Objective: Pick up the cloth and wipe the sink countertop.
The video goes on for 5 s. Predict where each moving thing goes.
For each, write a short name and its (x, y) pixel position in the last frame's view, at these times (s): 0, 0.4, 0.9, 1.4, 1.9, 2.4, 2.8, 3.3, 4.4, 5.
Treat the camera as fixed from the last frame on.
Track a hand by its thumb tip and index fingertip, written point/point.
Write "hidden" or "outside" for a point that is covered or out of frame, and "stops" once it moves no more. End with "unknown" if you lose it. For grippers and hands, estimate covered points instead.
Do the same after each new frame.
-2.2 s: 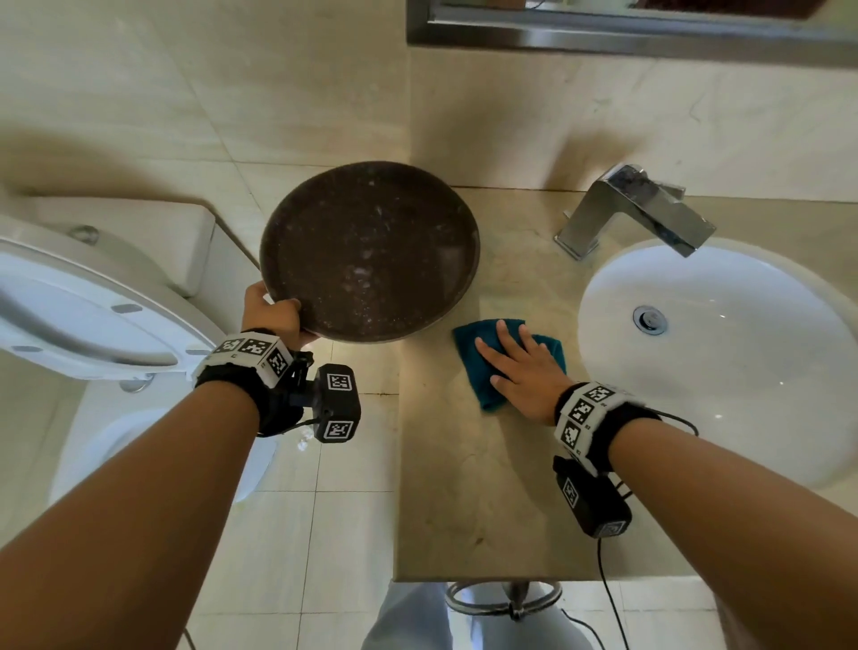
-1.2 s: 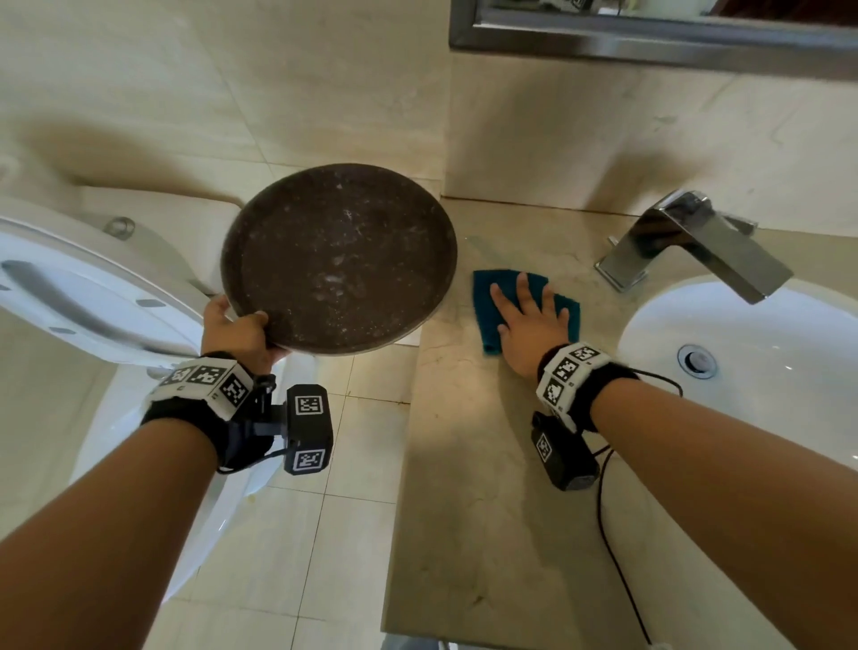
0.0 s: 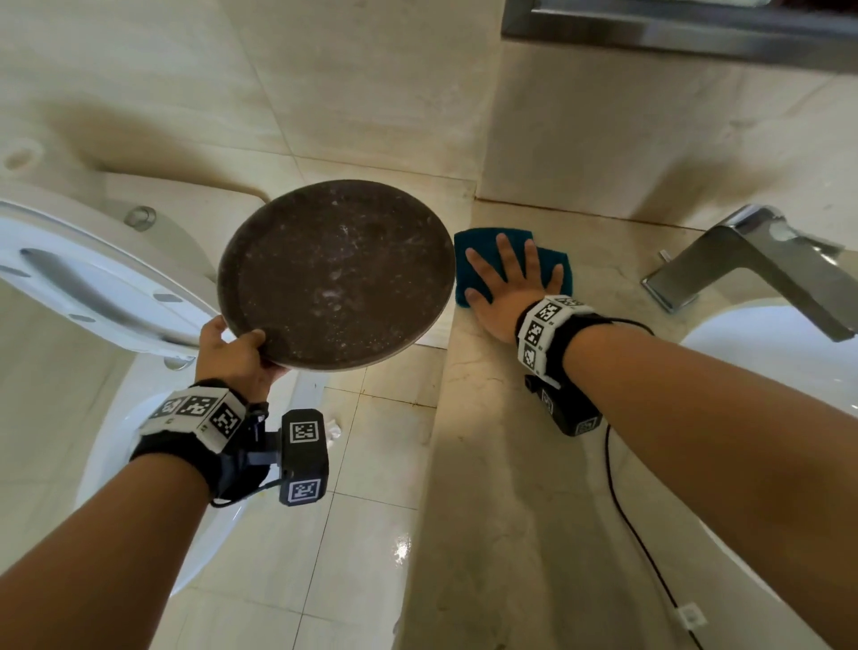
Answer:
teal cloth: (509, 263) (550, 250) (600, 313) (565, 336) (564, 337) (533, 270) (535, 241) (539, 296) (513, 386) (625, 322)
round brown tray: (337, 275) (349, 278) (371, 289) (386, 293) (365, 287) (369, 270) (374, 273) (364, 275) (387, 281) (406, 297)
left hand: (263, 339)/(243, 308) (268, 340)/(252, 303) (289, 348)/(271, 311) (304, 351)/(286, 313) (283, 347)/(266, 310) (291, 329)/(273, 293) (295, 330)/(278, 294) (286, 336)/(269, 301) (301, 340)/(287, 303) (318, 353)/(305, 313)
right hand: (467, 292)/(471, 254) (504, 273)/(530, 238) (546, 337)/(582, 297) (525, 355)/(533, 307) (521, 361)/(531, 312) (480, 298)/(482, 259) (492, 266)/(500, 229) (494, 324)/(497, 278) (475, 429)/(465, 373) (587, 349)/(602, 303)

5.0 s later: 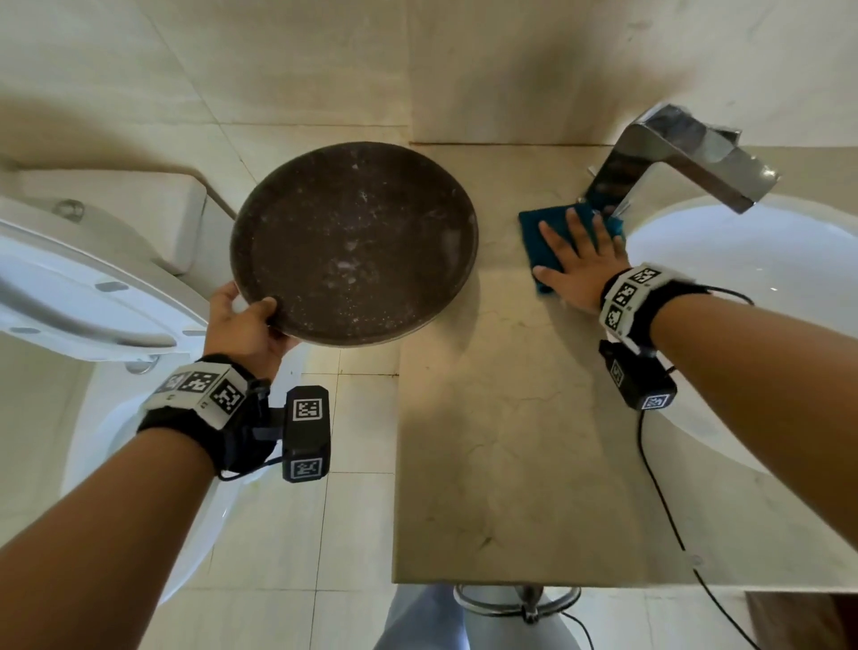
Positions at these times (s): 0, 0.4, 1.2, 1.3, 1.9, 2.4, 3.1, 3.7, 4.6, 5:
teal cloth: (566, 239) (543, 316) (493, 370) (490, 386) (502, 426) (547, 388) (545, 386) (544, 384) (512, 410) (538, 458)
round brown tray: (354, 243) (369, 250) (373, 273) (376, 277) (428, 273) (449, 250) (466, 226) (482, 227) (488, 236) (488, 236)
left hand: (274, 308)/(254, 272) (288, 314)/(268, 277) (295, 350)/(269, 313) (297, 356)/(271, 318) (355, 341)/(326, 308) (376, 311)/(350, 281) (414, 291)/(379, 258) (433, 288)/(386, 247) (444, 441)/(443, 383) (522, 545)/(456, 419)
right hand: (535, 271)/(543, 226) (500, 353)/(504, 296) (461, 421)/(438, 370) (460, 438)/(433, 388) (492, 478)/(452, 428) (534, 430)/(507, 378) (531, 428)/(508, 371) (531, 427)/(507, 372) (473, 460)/(448, 413) (511, 491)/(504, 423)

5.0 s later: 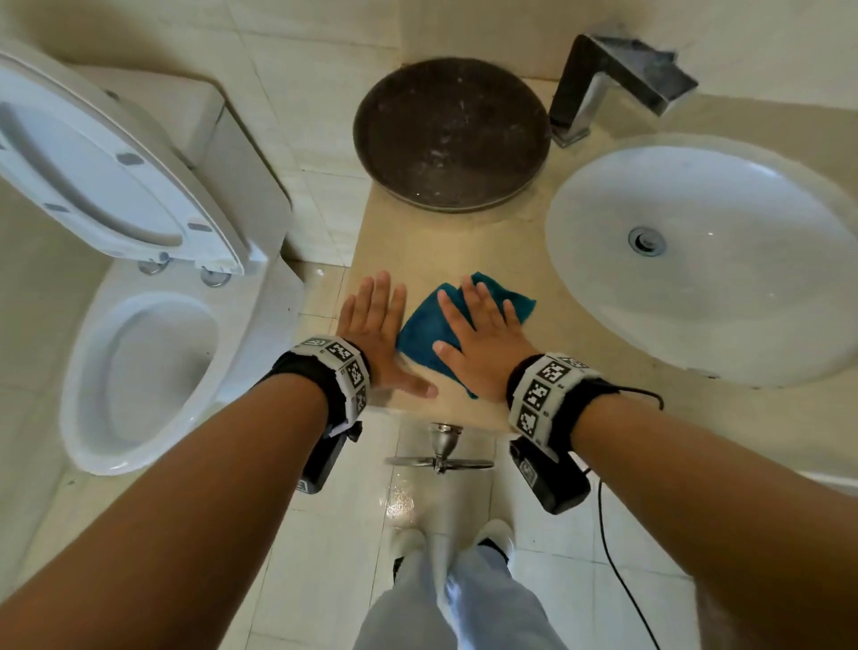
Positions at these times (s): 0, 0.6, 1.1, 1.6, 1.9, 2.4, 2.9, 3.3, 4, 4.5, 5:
teal cloth: (463, 322) (472, 333) (499, 264) (504, 272) (517, 312) (548, 343) (607, 366) (623, 373) (742, 412) (708, 407) (766, 418)
left hand: (437, 391)/(398, 285) (447, 389)/(402, 279) (486, 371)/(441, 261) (487, 375)/(441, 260) (486, 375)/(442, 260) (515, 405)/(499, 289) (546, 426)/(506, 298) (555, 427)/(507, 298) (614, 446)/(583, 318) (606, 463)/(586, 326) (609, 466)/(589, 328)
right hand: (434, 344)/(438, 291) (440, 365)/(426, 320) (472, 284)/(468, 245) (479, 290)/(478, 247) (487, 332)/(483, 286) (503, 367)/(501, 317) (585, 376)/(591, 329) (586, 381)/(601, 334) (707, 422)/(714, 374) (666, 413)/(680, 365) (739, 432)/(721, 378)

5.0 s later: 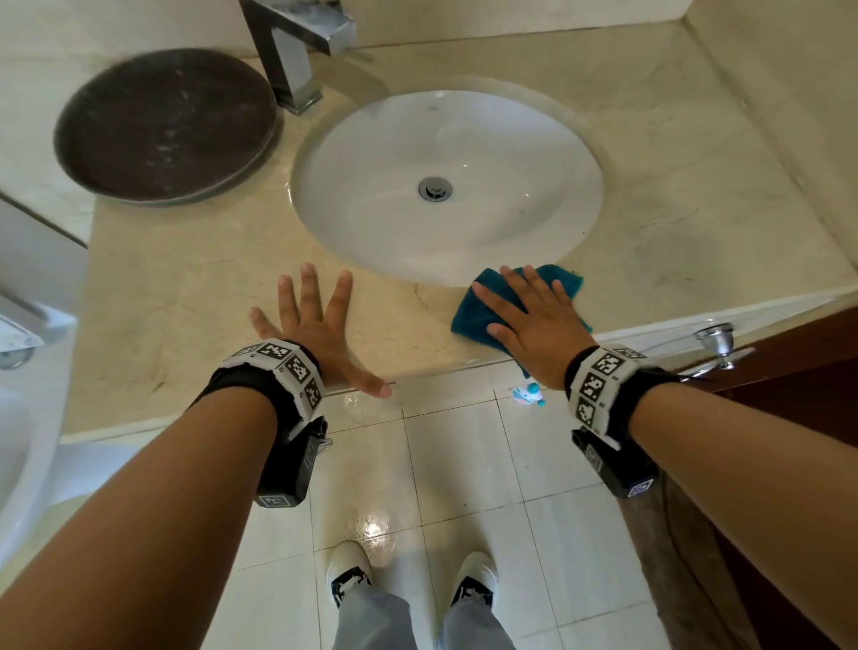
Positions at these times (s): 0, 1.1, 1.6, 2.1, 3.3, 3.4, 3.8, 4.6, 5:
teal cloth: (513, 304) (561, 279) (472, 312) (595, 280) (650, 249) (679, 233) (721, 197) (719, 195) (711, 142)
left hand: (392, 397)/(345, 274) (394, 397)/(346, 271) (392, 396)/(347, 270) (542, 371)/(507, 250) (548, 375)/(546, 255) (546, 374)/(546, 255) (543, 370)/(546, 254) (654, 328)/(625, 221) (657, 332)/(628, 220)
right hand: (490, 324)/(478, 283) (526, 292)/(525, 252) (446, 329)/(431, 286) (566, 295)/(564, 255) (618, 265)/(615, 226) (642, 241)/(647, 209) (683, 194)/(705, 171) (678, 199)/(690, 171) (678, 147)/(691, 124)

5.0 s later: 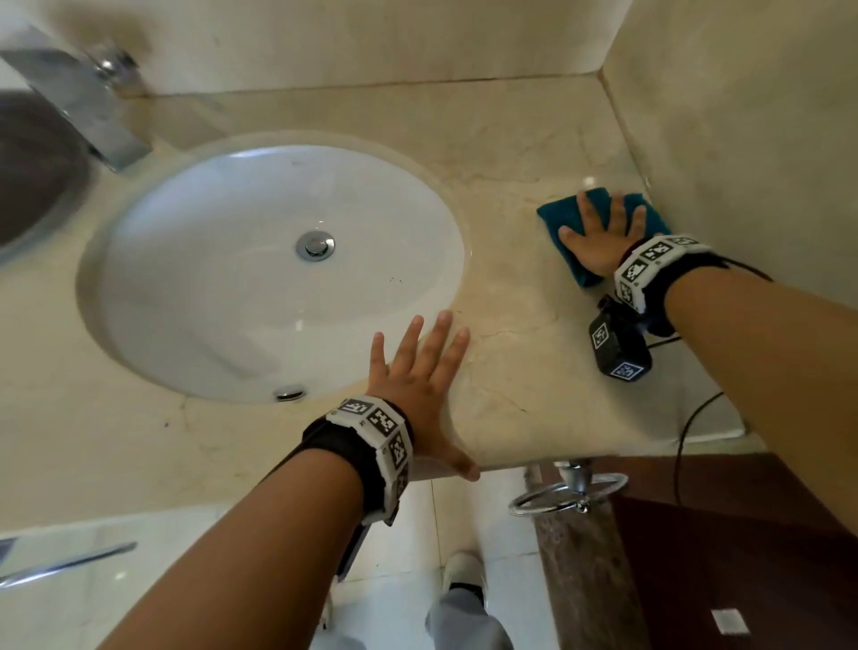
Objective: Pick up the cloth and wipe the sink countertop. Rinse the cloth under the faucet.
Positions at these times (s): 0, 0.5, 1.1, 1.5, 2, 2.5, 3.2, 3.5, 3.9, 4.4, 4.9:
teal cloth: (598, 228) (520, 326) (360, 412) (206, 428) (206, 372) (152, 241) (55, 103) (66, 86) (59, 94) (81, 105) (80, 196)
left hand: (477, 473)/(464, 328) (461, 462)/(443, 358) (229, 468)/(185, 368) (172, 477)/(139, 373) (122, 423)/(111, 332) (99, 194)/(130, 181) outside outside outside (37, 105)/(53, 99) (68, 161)/(71, 166)
right hand: (556, 231)/(581, 201) (479, 334)/(492, 288) (315, 433)/(329, 371) (166, 456)/(171, 391) (182, 364)/(207, 342) (156, 227)/(155, 212) (118, 99)/(71, 69) (96, 81)/(87, 61) (129, 69)/(118, 57) (65, 56)/(57, 41) (133, 73)/(135, 77)

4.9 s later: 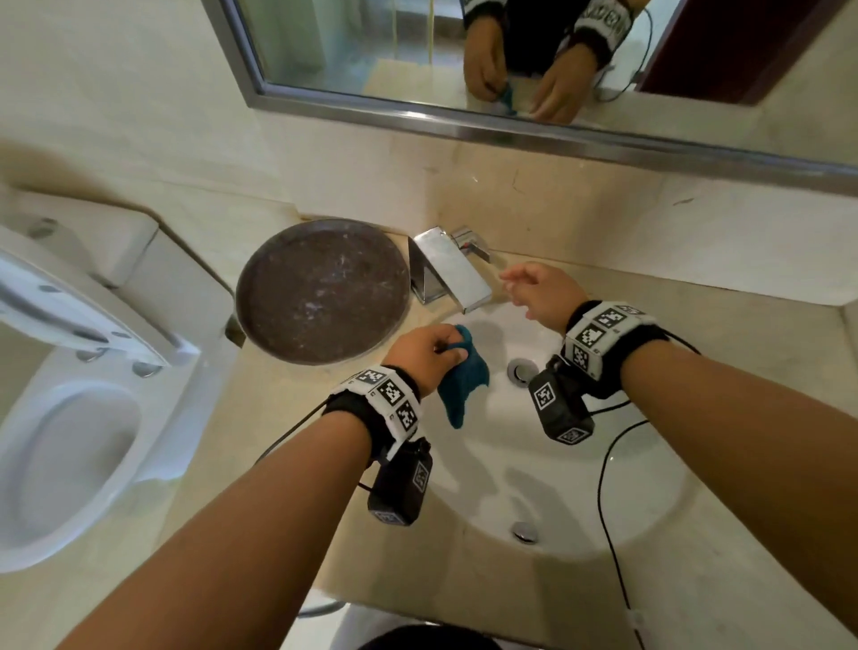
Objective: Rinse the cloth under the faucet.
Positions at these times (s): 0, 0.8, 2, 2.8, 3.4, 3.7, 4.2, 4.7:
teal cloth: (464, 375) (470, 346) (462, 341) (480, 337) (472, 335) (460, 341) (465, 337) (486, 326)
left hand: (462, 349)/(464, 353) (466, 323)/(468, 324) (448, 319)/(454, 314) (456, 322)/(466, 314) (452, 313)/(460, 308) (442, 313)/(451, 312) (443, 311)/(453, 308) (455, 319)/(466, 309)
right hand: (508, 284)/(498, 278) (495, 260)/(480, 263) (461, 323)/(455, 305) (476, 312)/(469, 302) (476, 308)/(468, 300) (470, 311)/(463, 308) (474, 307)/(464, 303) (486, 301)/(480, 298)

